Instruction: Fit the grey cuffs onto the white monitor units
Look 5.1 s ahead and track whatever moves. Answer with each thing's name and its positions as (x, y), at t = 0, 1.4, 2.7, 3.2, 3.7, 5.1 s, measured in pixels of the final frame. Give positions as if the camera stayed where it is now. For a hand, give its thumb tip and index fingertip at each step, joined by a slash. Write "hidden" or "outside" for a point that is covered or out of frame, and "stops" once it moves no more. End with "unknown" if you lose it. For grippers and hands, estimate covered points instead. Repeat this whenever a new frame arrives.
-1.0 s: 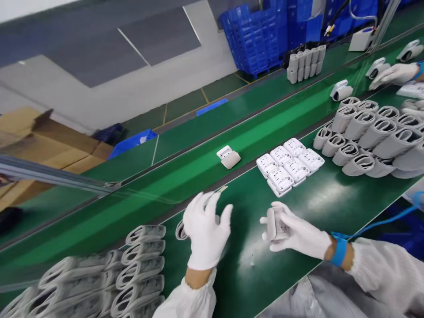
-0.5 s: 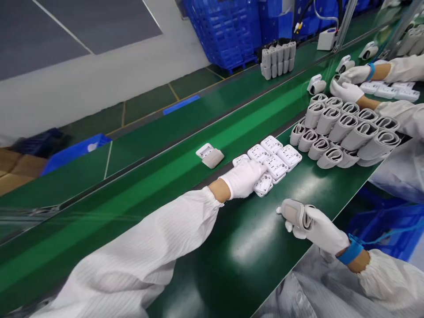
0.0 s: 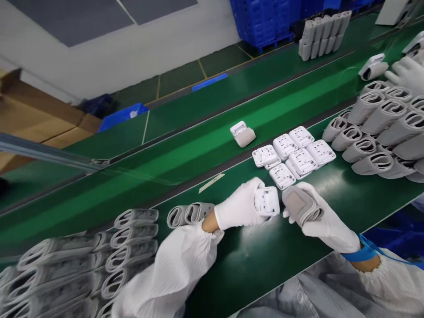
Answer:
grey rolled cuff: (301, 206) (239, 241) hidden hidden (227, 258) (238, 223)
white monitor unit: (267, 201) (211, 247) hidden (231, 235) (216, 241) (232, 201)
left hand: (269, 214)/(262, 199) (213, 258)/(215, 221) unknown
right hand: (300, 225)/(291, 191) (245, 252)/(243, 210) unknown

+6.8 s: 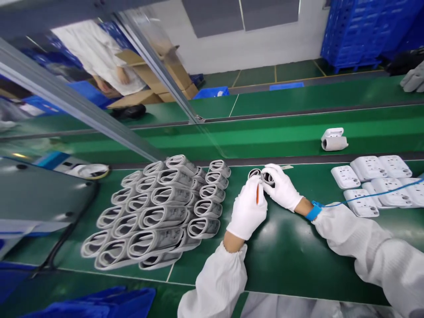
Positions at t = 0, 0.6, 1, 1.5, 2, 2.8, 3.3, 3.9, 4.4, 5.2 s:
grey rolled cuff: (268, 178) (301, 193) (318, 208) (330, 217) (334, 225) (326, 219) (308, 226) (316, 243) (321, 225) (341, 140)
white monitor unit: (257, 192) (281, 221) (298, 217) (312, 209) (326, 215) (313, 208) (303, 204) (321, 216) (330, 203) (339, 130)
white monitor unit: (361, 203) (361, 203) (361, 203) (361, 203) (361, 203) (361, 203) (361, 203) (361, 203) (361, 203) (334, 198)
left hand: (259, 194)/(262, 181) (283, 209)/(275, 199) (308, 216)/(294, 200) (304, 211)/(289, 191) (309, 229)/(298, 196) (314, 230)/(299, 195) (300, 217)/(297, 210) (308, 226)/(309, 217) (311, 210)/(306, 206) (303, 157)/(298, 144)
right hand: (262, 183)/(262, 173) (306, 179)/(305, 174) (308, 225)/(316, 199) (321, 234)/(327, 197) (319, 244)/(332, 206) (317, 235)/(316, 202) (316, 228)/(308, 208) (311, 240)/(303, 224) (322, 219)/(311, 213) (341, 213)/(329, 185)

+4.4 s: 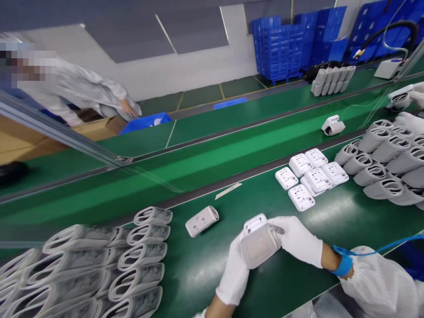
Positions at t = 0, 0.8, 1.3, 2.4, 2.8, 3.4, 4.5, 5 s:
grey rolled cuff: (260, 246) (294, 144) stops
white monitor unit: (255, 224) (291, 137) stops
grey rolled cuff: (202, 221) (202, 221) (202, 221) (251, 235) (255, 232) (294, 226) (284, 239) (280, 242)
white monitor unit: (301, 197) (282, 203) (203, 268) hidden hidden (263, 235) (264, 247) (262, 246)
left hand: (257, 229)/(257, 223) (245, 175)/(239, 162) (201, 264)/(208, 241) unknown
right hand: (270, 232)/(261, 230) (291, 215)/(276, 192) (214, 276)/(200, 252) (267, 233)/(238, 225) (262, 280)/(261, 202) (290, 250)/(292, 211) (286, 249)/(273, 216) (284, 246)/(267, 218)

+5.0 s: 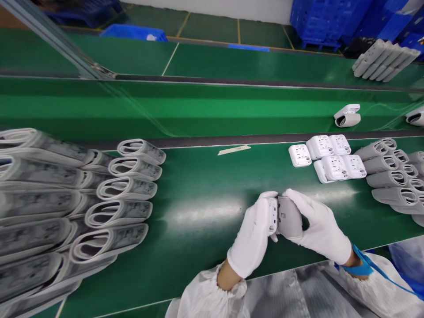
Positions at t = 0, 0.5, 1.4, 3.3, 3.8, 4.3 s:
grey rolled cuff: (290, 217) (287, 219) (313, 222) (282, 203) (276, 110) (288, 108)
white monitor unit: (271, 216) (270, 211) (304, 212) (281, 179) (273, 96) (277, 100)
white monitor unit: (299, 155) (299, 155) (299, 155) (299, 155) (299, 155) (275, 162)
left hand: (265, 198)/(277, 196) (284, 207)/(273, 191) (275, 231)/(273, 199) (268, 182)/(269, 177) (266, 102)/(263, 100) (233, 199)/(235, 184)
right hand: (288, 222)/(285, 191) (286, 219)/(273, 191) (289, 239)/(289, 220) (279, 203)/(269, 193) (303, 181)/(303, 160) (280, 173)/(276, 155)

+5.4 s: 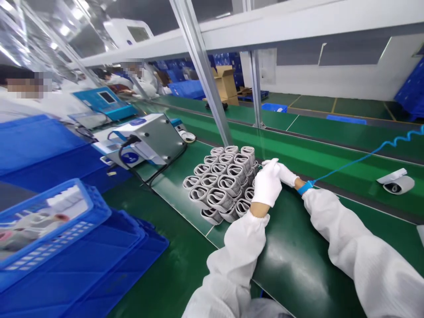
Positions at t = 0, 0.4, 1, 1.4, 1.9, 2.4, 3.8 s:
grey rolled cuff: (290, 175) (296, 177) (383, 246) (404, 252) (391, 271) (389, 264) (372, 287)
white monitor unit: (268, 165) (282, 182) (353, 252) (368, 247) (367, 254) (375, 249) (377, 259)
left hand: (276, 176)/(284, 169) (282, 187)/(286, 180) (352, 252)/(338, 234) (349, 226)/(358, 242) (357, 242)/(352, 244) (394, 284)/(354, 234) (369, 273)/(367, 266)
right hand: (266, 165)/(267, 163) (297, 169)/(295, 170) (395, 246)/(367, 233) (390, 276)/(403, 250) (371, 285)/(376, 245) (369, 280)/(379, 241) (359, 285)/(354, 270)

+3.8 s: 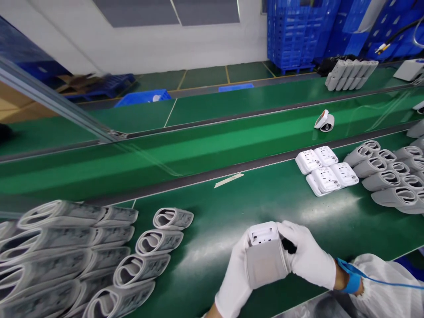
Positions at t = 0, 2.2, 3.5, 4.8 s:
grey rolled cuff: (267, 263) (289, 144) stops
white monitor unit: (263, 234) (283, 139) stops
grey rolled cuff: (173, 218) (173, 218) (289, 190) (281, 215)
white monitor unit: (326, 178) (203, 208) (254, 230) (267, 222)
right hand: (272, 250)/(266, 241) (207, 237)/(197, 198) (293, 179)/(272, 184) (279, 224)/(270, 197)

